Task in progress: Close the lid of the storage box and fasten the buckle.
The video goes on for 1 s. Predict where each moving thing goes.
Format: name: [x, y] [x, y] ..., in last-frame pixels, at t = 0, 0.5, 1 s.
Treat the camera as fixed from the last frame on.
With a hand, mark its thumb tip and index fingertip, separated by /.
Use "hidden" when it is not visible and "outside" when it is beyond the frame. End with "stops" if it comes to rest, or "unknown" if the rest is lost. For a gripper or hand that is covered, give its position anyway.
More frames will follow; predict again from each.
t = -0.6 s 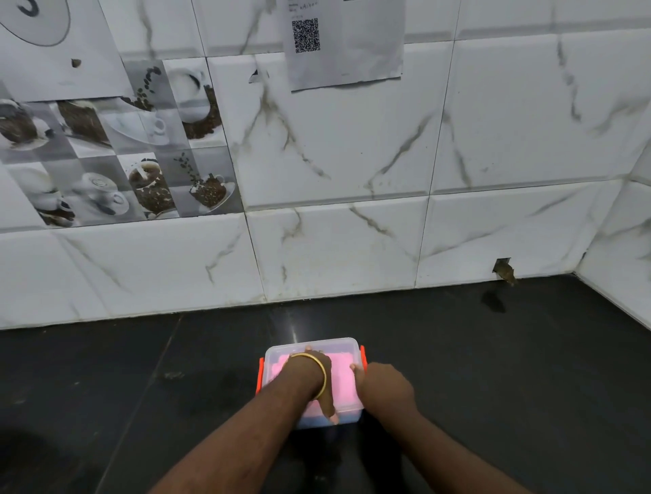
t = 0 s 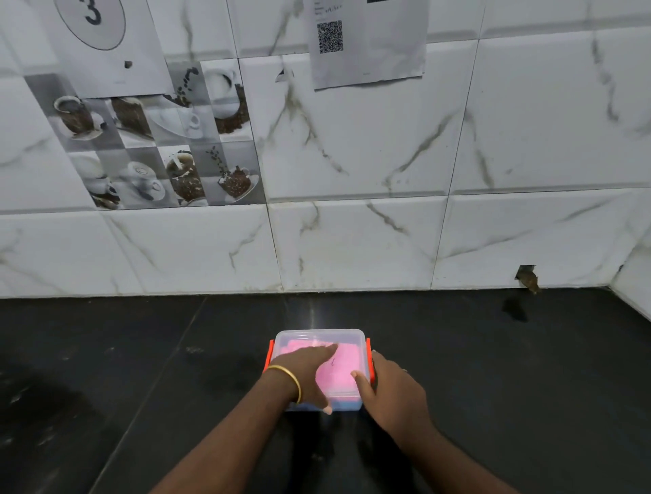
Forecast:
clear plastic storage box with orange buckles and pink contents: [319, 369] [319, 367] [317, 330]
left hand: [330, 408]/[331, 340] [285, 390]/[268, 384] [288, 348]/[275, 339]
right hand: [356, 372]/[366, 357] [352, 391]/[366, 366] [345, 346]/[359, 337]

